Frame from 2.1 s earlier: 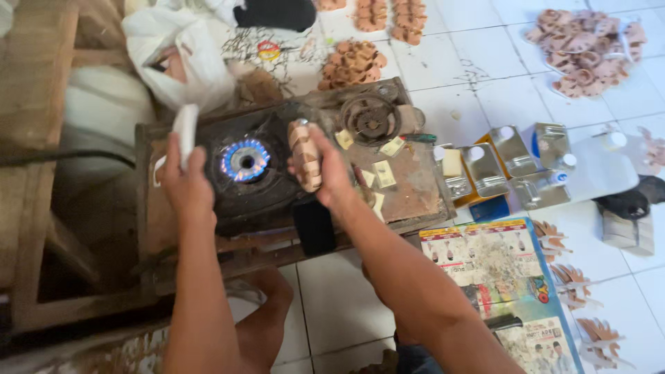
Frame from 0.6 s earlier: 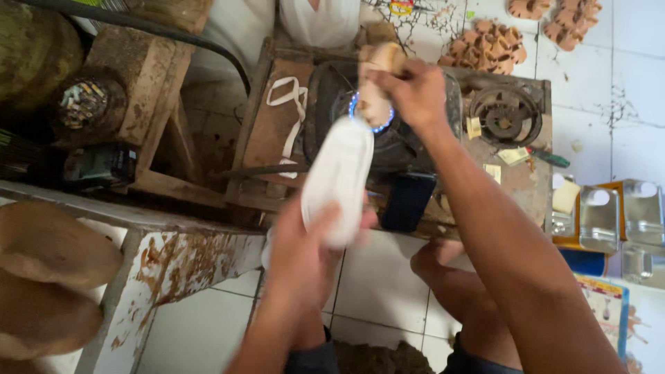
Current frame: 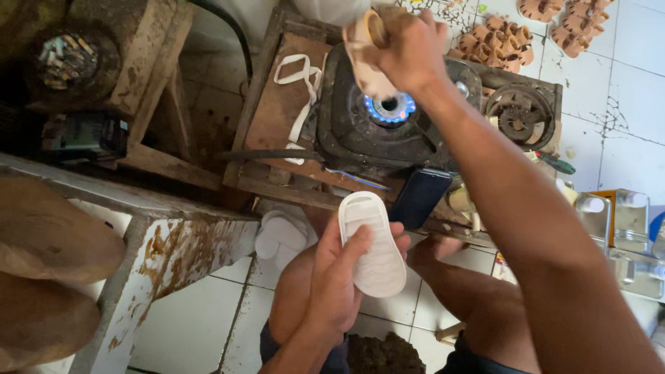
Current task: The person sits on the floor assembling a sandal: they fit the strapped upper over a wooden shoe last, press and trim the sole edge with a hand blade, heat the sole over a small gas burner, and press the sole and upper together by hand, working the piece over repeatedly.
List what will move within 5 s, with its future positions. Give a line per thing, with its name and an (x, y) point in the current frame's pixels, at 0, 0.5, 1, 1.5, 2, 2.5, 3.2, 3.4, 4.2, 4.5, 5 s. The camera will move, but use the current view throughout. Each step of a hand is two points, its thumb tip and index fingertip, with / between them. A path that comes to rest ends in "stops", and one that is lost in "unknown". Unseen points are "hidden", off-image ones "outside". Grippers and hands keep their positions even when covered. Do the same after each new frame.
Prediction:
white sandal sole: (372, 244) (371, 247) (371, 243) (378, 245) (374, 239) (373, 230) (423, 324) outside outside outside outside
beige strapped sandal upper on wooden last: (369, 57) (438, 105) (442, 96) (394, 86) (394, 80) (430, 169) (510, 360) outside outside outside outside
left hand: (365, 228)/(373, 209) (364, 229)/(377, 214) (364, 227)/(369, 210) (374, 229)/(382, 214) (370, 228)/(372, 209) (361, 215)/(369, 195) (377, 291)/(422, 263) (410, 359)/(439, 311) outside/(430, 351) outside/(432, 363) outside
right hand: (359, 58)/(381, 49) (426, 92)/(456, 103) (452, 75)/(450, 84) (381, 91)/(404, 76) (384, 70)/(399, 53) unknown

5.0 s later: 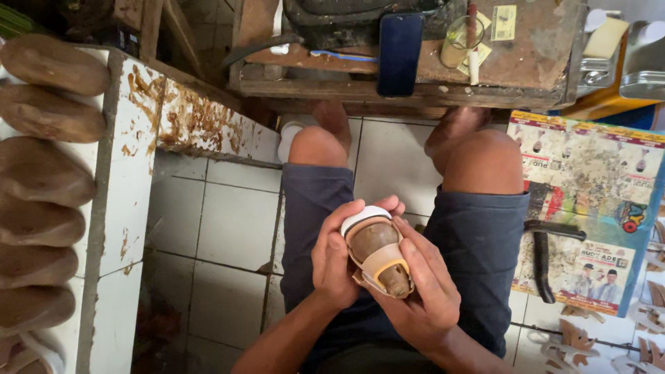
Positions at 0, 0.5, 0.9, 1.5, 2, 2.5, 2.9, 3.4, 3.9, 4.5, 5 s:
white sandal sole: (365, 216) (361, 220) (360, 224) (367, 234) (414, 259) (428, 315) (403, 290) (398, 293) (402, 310) (412, 257) (420, 183)
beige strapped sandal upper on wooden last: (378, 257) (377, 260) (379, 262) (390, 264) (413, 314) (431, 352) (406, 334) (402, 334) (404, 344) (388, 278) (424, 165)
left hand: (332, 239)/(361, 205) (330, 245)/(359, 209) (331, 248)/(361, 215) (344, 256)/(371, 219) (377, 281)/(408, 256) (408, 332)/(435, 299) (381, 299)/(404, 291) (375, 303)/(395, 297) (395, 354)/(403, 309) (388, 262)/(393, 209) (426, 198)/(430, 143)
right hand: (360, 270)/(405, 238) (359, 275)/(402, 241) (360, 276)/(405, 239) (368, 281)/(410, 234) (432, 325)/(415, 308) (457, 357)/(462, 314) (412, 335)/(425, 294) (405, 333)/(421, 295) (403, 351)/(433, 283) (399, 335)/(395, 286) (446, 195)/(464, 167)

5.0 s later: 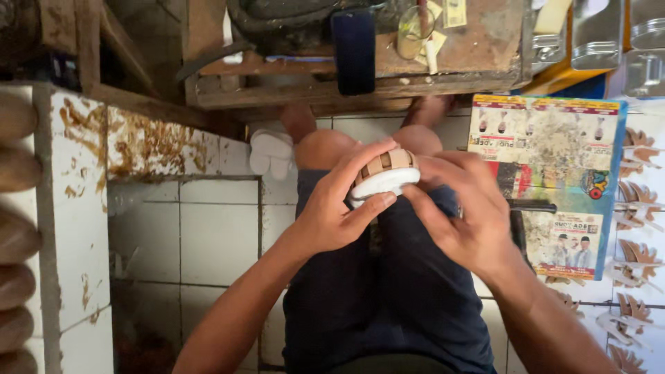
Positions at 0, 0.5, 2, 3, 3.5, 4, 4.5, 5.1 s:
white sandal sole: (384, 184) (381, 183) (393, 238) (404, 237) (402, 235) (405, 235) (406, 231) (406, 217)
beige strapped sandal upper on wooden last: (386, 165) (384, 165) (374, 261) (379, 243) (380, 241) (380, 240) (383, 237) (389, 233)
black T-shaped cobbler's hammer: (519, 210) (519, 210) (519, 210) (524, 233) (486, 231) (496, 251) (503, 288) (511, 294)
left hand: (392, 198)/(388, 143) (397, 186)/(392, 157) (375, 275)/(376, 219) (366, 224)/(389, 194) (373, 229)/(394, 204) (366, 227)/(394, 200) (368, 222)/(389, 194) (347, 203)/(368, 187)
right hand: (412, 192)/(424, 164) (415, 198)/(425, 168) (419, 265)/(405, 234) (496, 223)/(468, 209) (432, 234)/(418, 218) (440, 260)/(423, 244) (449, 283)/(435, 262) (473, 281)/(457, 254)

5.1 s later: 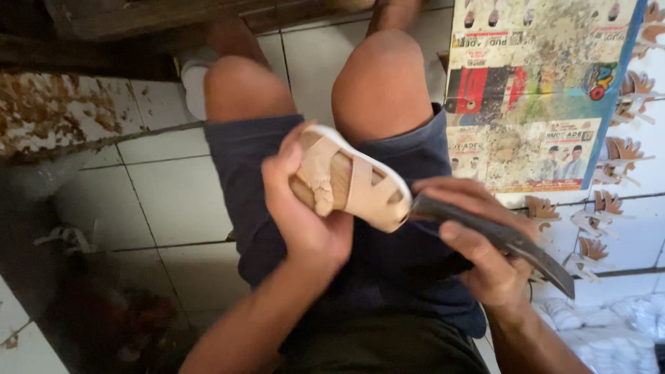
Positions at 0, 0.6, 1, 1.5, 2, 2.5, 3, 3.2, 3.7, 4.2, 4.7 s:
white sandal sole: (366, 158) (381, 203) (394, 218) (379, 188) (384, 187) (384, 185) (380, 172) (380, 171) (379, 166) (373, 157) (385, 177)
beige strapped sandal upper on wooden last: (346, 182) (367, 226) (384, 236) (355, 219) (353, 215) (353, 210) (348, 202) (350, 200) (350, 199) (353, 202) (354, 211)
black T-shaped cobbler's hammer: (497, 235) (485, 163) (479, 143) (477, 144) (476, 214) (478, 220) (463, 248) (463, 229) (467, 197) (465, 172) (477, 186)
left hand: (284, 151)/(314, 122) (381, 256)/(373, 212) (395, 260)/(384, 210) (366, 215)/(369, 192) (351, 180)/(362, 174) (342, 175)/(359, 168) (342, 174)/(358, 167) (347, 179)/(359, 167) (345, 179)/(357, 164) (354, 186)/(360, 167) (350, 178)/(362, 164)
right hand: (452, 228)/(432, 194) (445, 194)/(409, 189) (437, 213)/(404, 201) (433, 199)/(406, 178) (426, 234)/(411, 205) (427, 241)/(410, 218) (414, 248)/(407, 218) (415, 243)/(403, 216) (416, 220)/(406, 196) (420, 196)/(408, 172) (419, 205)/(406, 181)

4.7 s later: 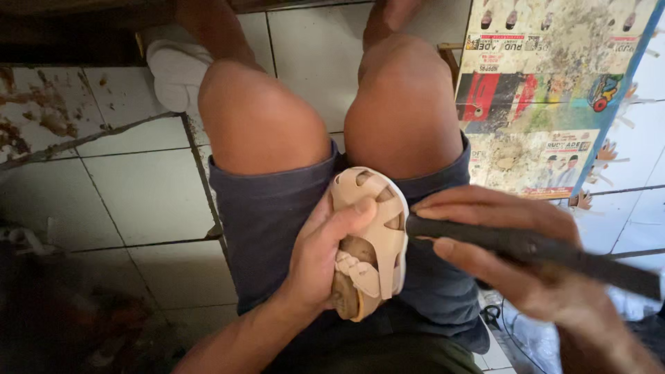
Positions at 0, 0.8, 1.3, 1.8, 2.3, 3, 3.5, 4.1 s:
white sandal sole: (402, 206) (394, 198) (402, 216) (399, 211) (339, 166) (408, 201) (387, 229) (422, 269)
beige strapped sandal upper on wooden last: (368, 242) (377, 236) (394, 242) (389, 237) (275, 204) (321, 242) (297, 277) (347, 373)
black T-shaped cobbler's hammer: (528, 247) (535, 219) (547, 195) (545, 227) (509, 254) (603, 364) outside outside
left hand: (365, 207)/(375, 187) (395, 242)/(391, 210) (416, 268)/(399, 223) (407, 266)/(396, 228) (303, 274)/(146, 69) (337, 270)/(213, 124) (354, 307)/(245, 190) (305, 323)/(409, 279)
right hand: (444, 244)/(429, 215) (461, 243)/(436, 213) (472, 243)/(439, 219) (466, 252)/(434, 225) (494, 259)/(436, 206) (534, 373)/(493, 280) outside/(492, 306) outside/(517, 366)

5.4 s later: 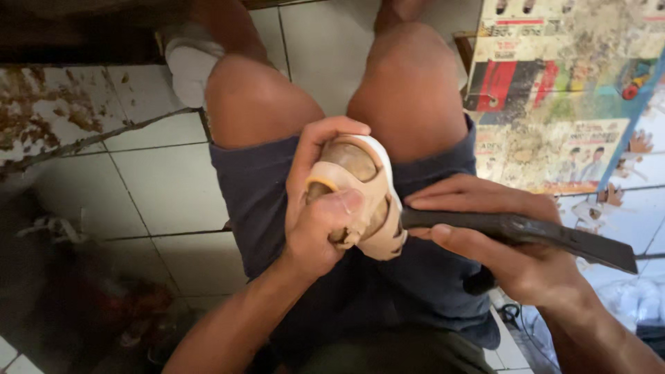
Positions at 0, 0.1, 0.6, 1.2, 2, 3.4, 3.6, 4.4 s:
white sandal sole: (388, 171) (390, 173) (392, 176) (393, 175) (399, 189) (444, 192) (463, 222) (443, 304)
beige strapped sandal upper on wooden last: (355, 197) (359, 201) (358, 198) (361, 207) (366, 208) (447, 235) (461, 267) (438, 348)
black T-shaped cobbler's hammer: (517, 230) (516, 232) (517, 257) (519, 209) (522, 199) (604, 187) stops
left hand: (347, 203)/(356, 137) (353, 200)/(364, 141) (345, 199)/(363, 132) (359, 207)/(378, 152) (364, 205)/(375, 145) (501, 305)/(463, 153) (492, 333)/(482, 202) outside/(480, 313)
right hand: (435, 230)/(418, 206) (432, 232)/(413, 209) (446, 253)/(431, 221) (440, 232)/(415, 208) (455, 212)/(426, 187) (448, 274)/(508, 231) (437, 291)/(537, 218) outside/(432, 251)

